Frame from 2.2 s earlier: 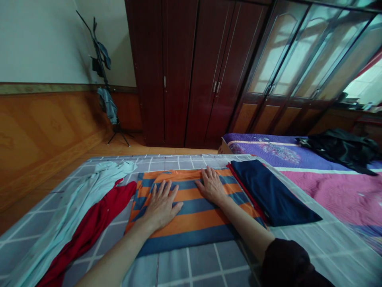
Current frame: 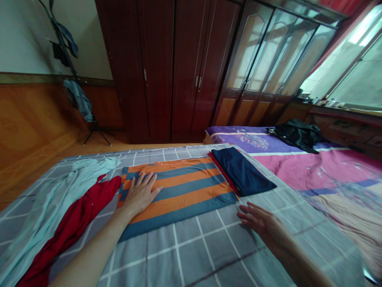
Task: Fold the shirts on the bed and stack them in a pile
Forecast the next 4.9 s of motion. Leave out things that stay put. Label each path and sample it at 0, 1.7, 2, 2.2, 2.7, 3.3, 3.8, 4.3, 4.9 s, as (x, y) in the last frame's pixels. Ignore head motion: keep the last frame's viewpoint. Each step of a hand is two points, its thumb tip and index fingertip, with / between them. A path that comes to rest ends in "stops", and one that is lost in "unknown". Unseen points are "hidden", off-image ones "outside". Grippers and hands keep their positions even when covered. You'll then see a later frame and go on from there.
orange and blue striped shirt: (178, 190) (176, 190) (172, 191) (162, 194) (156, 192) stops
left hand: (160, 188)/(156, 175) (138, 167)/(140, 164) (127, 166)/(128, 169) (126, 166)/(130, 169) (136, 172)/(135, 167) (130, 181)/(132, 162) (126, 180)/(127, 162) (128, 178)/(131, 166) (146, 180)/(145, 169)
right hand: (246, 207)/(244, 203) (223, 190)/(226, 187) unknown

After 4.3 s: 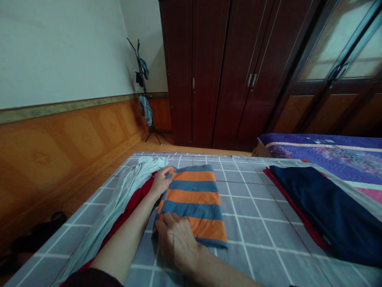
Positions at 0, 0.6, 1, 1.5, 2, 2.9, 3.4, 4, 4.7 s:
orange and blue striped shirt: (192, 201) (195, 202) (194, 205) (191, 201) (190, 200) (190, 200) (189, 195) (195, 201) (211, 194)
left hand: (173, 180)/(176, 169) (188, 187)/(187, 174) (194, 194)/(194, 179) (222, 249)/(224, 252) (224, 249)/(227, 251) (230, 238)/(229, 210) (231, 239)/(229, 208) (191, 191)/(182, 176) (212, 180)/(211, 170)
right hand: (163, 234)/(160, 235) (159, 242)/(157, 245) (216, 169)/(212, 170) (210, 174)/(210, 171) (205, 179)/(204, 173) (218, 174)/(218, 170) (214, 178)/(214, 170) (214, 178)/(213, 171) (198, 195)/(197, 200)

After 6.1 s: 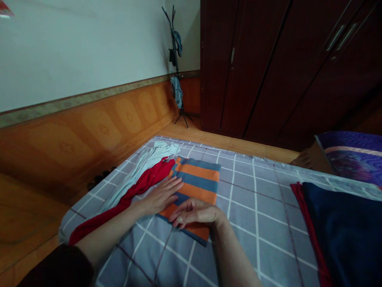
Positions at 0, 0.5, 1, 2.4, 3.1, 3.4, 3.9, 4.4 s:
orange and blue striped shirt: (192, 193) (192, 193) (186, 199) (224, 257) outside outside outside outside
left hand: (175, 193)/(182, 180) (164, 188)/(164, 180) (168, 191)/(162, 193) (205, 197)/(207, 188) (239, 231)/(234, 225) (326, 225)/(308, 206) (340, 198)/(332, 192) outside
right hand: (178, 223)/(170, 221) (194, 197)/(186, 190) (217, 179)/(221, 173) outside outside unknown

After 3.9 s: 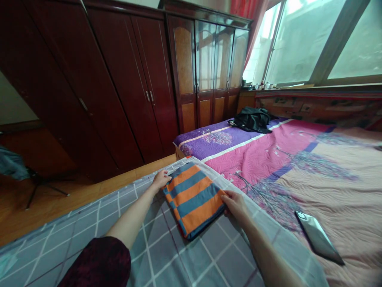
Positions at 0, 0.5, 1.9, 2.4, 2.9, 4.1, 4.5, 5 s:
orange and blue striped shirt: (192, 199) (192, 198) (114, 227) stops
left hand: (172, 174)/(171, 172) (182, 175)/(183, 167) (130, 235)/(128, 211) outside outside outside outside outside
right hand: (222, 197)/(218, 199) (221, 193)/(222, 182) unknown

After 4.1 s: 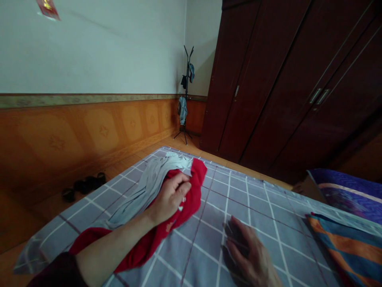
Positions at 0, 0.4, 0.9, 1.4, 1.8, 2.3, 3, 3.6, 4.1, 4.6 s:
red printed T-shirt: (164, 222) (182, 229) (194, 227) (205, 220) (240, 239) (295, 280) (256, 223) outside (296, 286) (274, 283)
left hand: (189, 183)/(190, 188) (198, 206)/(204, 196) (191, 204)/(193, 208) (178, 168)/(176, 165) (215, 226)/(220, 223) (324, 286)/(312, 218) (279, 167)/(272, 149) (204, 249)/(208, 239) (218, 241)/(218, 236) (204, 241)/(205, 244)
right hand: (229, 242)/(230, 220) (251, 230)/(244, 228) (255, 227)/(255, 212) (293, 232)/(292, 228) (377, 247)/outside outside/(320, 243) (291, 243)/(280, 240) outside outside outside

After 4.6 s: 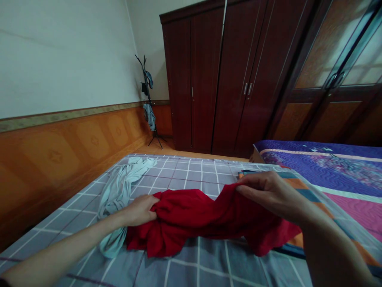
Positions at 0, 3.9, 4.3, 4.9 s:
red printed T-shirt: (200, 217) (175, 213) (175, 213) (187, 192)
pale blue shirt: (119, 193) (119, 193) (120, 184) (118, 182)
left hand: (157, 214)/(160, 216) (116, 204)/(127, 198) (108, 195)/(119, 194) (169, 158)/(172, 155)

